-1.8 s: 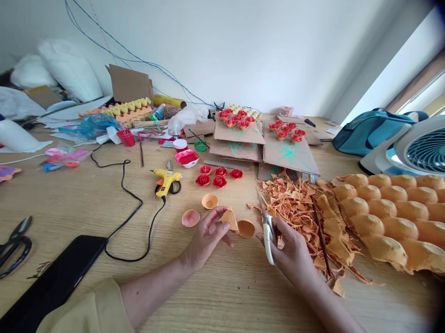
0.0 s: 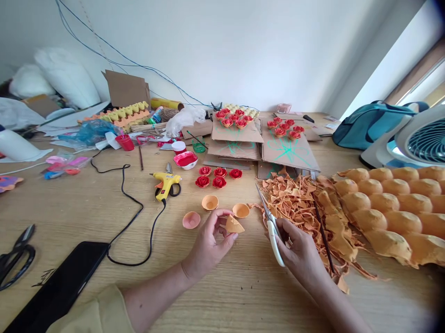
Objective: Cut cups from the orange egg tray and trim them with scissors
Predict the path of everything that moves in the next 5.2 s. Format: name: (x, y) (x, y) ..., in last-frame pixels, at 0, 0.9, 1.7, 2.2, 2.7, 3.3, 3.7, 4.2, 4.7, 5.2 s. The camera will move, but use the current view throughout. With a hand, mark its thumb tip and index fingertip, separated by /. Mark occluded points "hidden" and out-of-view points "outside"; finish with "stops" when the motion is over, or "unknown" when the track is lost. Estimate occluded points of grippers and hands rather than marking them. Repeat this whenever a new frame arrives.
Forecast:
white-handled scissors: (270, 220) (275, 219) (278, 218) (282, 214) (276, 219) (281, 219) (275, 221) (265, 229) (258, 232) (256, 233)
orange egg-tray cup: (234, 225) (238, 201) (233, 196) (229, 198) stops
orange egg-tray cup: (241, 211) (241, 211) (241, 211) (250, 221) (257, 232) (251, 223) (246, 220) (232, 216) (236, 212) (239, 214)
left hand: (236, 231)/(233, 216) (229, 209)/(236, 211) (230, 217)/(239, 213) (238, 228)/(243, 229) (248, 237)/(251, 234) (248, 223)/(255, 212) (242, 217)/(254, 212) (228, 206)/(248, 216) (236, 215)/(239, 202) (246, 223)/(247, 208)
right hand: (269, 232)/(272, 238) (274, 230)/(274, 237) (277, 230)/(280, 240) (272, 231)/(274, 227) (266, 238)/(267, 230) (267, 234)/(268, 228) (264, 237)/(267, 235) (260, 247)/(262, 241) (258, 250)/(264, 248) (261, 252)/(263, 242)

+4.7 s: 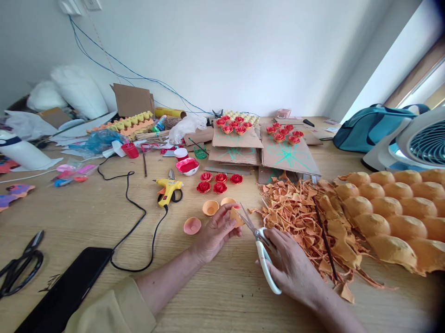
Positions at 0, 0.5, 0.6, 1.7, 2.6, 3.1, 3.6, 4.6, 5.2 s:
left hand: (236, 221)/(239, 208) (245, 228)/(247, 213) (246, 229)/(247, 213) (242, 228)/(241, 206) (244, 226)/(249, 209) (238, 223)/(244, 204) (244, 226)/(250, 209) (236, 220)/(247, 211) (239, 222)/(247, 210)
right hand: (259, 256)/(265, 253) (261, 258)/(264, 248) (261, 259)/(264, 248) (260, 257)/(273, 262) (258, 259)/(270, 262) (258, 255)/(271, 263) (261, 259)/(268, 258) (259, 257)/(269, 260) (258, 258)/(271, 264)

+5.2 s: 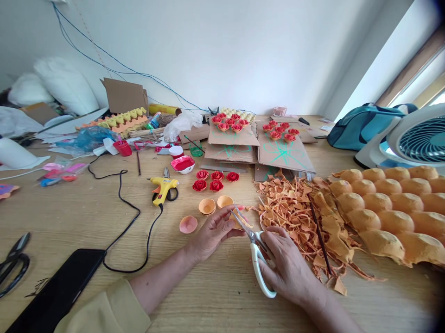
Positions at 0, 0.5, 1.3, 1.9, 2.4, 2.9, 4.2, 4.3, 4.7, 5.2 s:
white-handled scissors: (254, 240) (254, 238) (254, 239) (253, 236) (254, 238) (260, 234) (270, 230) (270, 229) (266, 230) (253, 238)
left hand: (235, 220)/(244, 208) (232, 218)/(239, 203) (238, 224)/(240, 207) (239, 223)/(241, 211) (237, 224)/(240, 208) (235, 222)/(237, 204) (226, 213)/(243, 219) (226, 214)/(241, 220) (226, 210)/(242, 210) (236, 224)/(236, 206)
right hand: (254, 255)/(267, 261) (255, 250)/(266, 259) (254, 252)/(266, 260) (253, 254)/(264, 254) (256, 250)/(267, 259) (258, 245)/(266, 255) (274, 236)/(260, 246) (274, 237)/(260, 247) (263, 241)/(262, 252) (252, 256)/(264, 258)

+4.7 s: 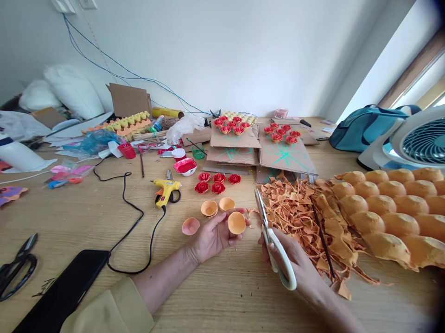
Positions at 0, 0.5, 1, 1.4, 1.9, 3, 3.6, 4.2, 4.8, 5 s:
white-handled scissors: (268, 232) (255, 240) (254, 239) (255, 241) (260, 236) (268, 233) (268, 234) (264, 236) (255, 238) (254, 238)
left hand: (228, 212)/(244, 212) (238, 226)/(238, 208) (242, 233)/(237, 213) (243, 234)/(238, 214) (238, 227)/(238, 206) (227, 213)/(242, 215) (228, 213)/(241, 216) (230, 218)/(243, 215) (230, 215)/(239, 226) (230, 216)/(238, 227)
right hand: (265, 243)/(265, 255) (255, 258)/(267, 261) (254, 258)/(265, 258) (256, 258)/(269, 262) (260, 248)/(272, 258) (264, 242)/(270, 251) (264, 242)/(270, 252) (261, 247)/(269, 255) (257, 255)/(266, 253) (258, 255)/(265, 253)

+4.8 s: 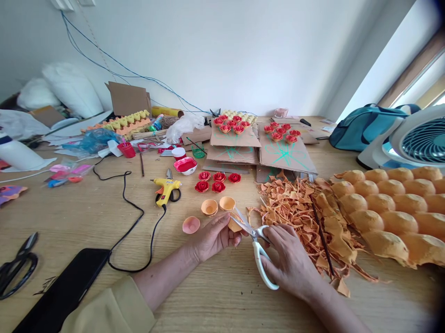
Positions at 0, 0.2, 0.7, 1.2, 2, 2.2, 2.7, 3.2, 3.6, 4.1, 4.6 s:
white-handled scissors: (255, 237) (254, 236) (255, 240) (256, 239) (269, 228) (270, 228) (271, 228) (270, 229) (269, 226) (249, 251) (278, 242)
orange egg-tray cup: (236, 224) (236, 224) (236, 225) (236, 224) (245, 228) (243, 223) (242, 225) (241, 226) (229, 209) (217, 197) (235, 217)
left hand: (230, 214)/(240, 224) (230, 215)/(238, 225) (230, 215)/(241, 227) (229, 214)/(243, 222) (248, 239)/(251, 217) (244, 232)/(249, 214) (247, 240)/(244, 212) (243, 234)/(246, 212) (232, 216)/(230, 198) (222, 203)/(216, 188) (235, 223)/(239, 207)
right hand: (257, 253)/(266, 251) (258, 253)/(265, 251) (257, 257)/(268, 260) (258, 251)/(269, 260) (268, 241)/(270, 245) (269, 241)/(269, 243) (270, 239)/(272, 245) (268, 239)/(272, 245) (266, 236)/(274, 245) (254, 262)/(263, 266) (275, 248)/(286, 257)

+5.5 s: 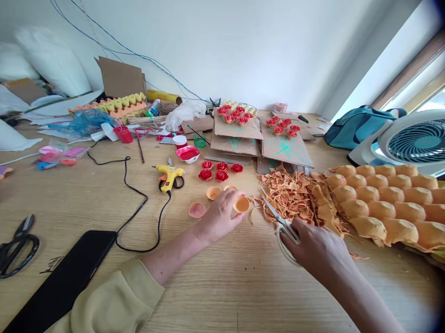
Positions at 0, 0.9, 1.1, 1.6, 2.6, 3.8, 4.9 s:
white-handled scissors: (282, 223) (278, 205) (276, 206) (272, 207) (270, 208) (260, 222) (260, 220)
left hand: (240, 212)/(248, 197) (246, 221)/(247, 197) (246, 223)/(246, 200) (240, 219)/(247, 202) (238, 220)/(246, 210) (234, 198)/(237, 198) (235, 196)/(243, 202)
right hand: (283, 231)/(295, 239) (276, 213)/(282, 220) (274, 215)/(279, 219) (271, 216)/(276, 221) (270, 218)/(274, 222) (258, 235)/(261, 238) (263, 228)/(264, 245)

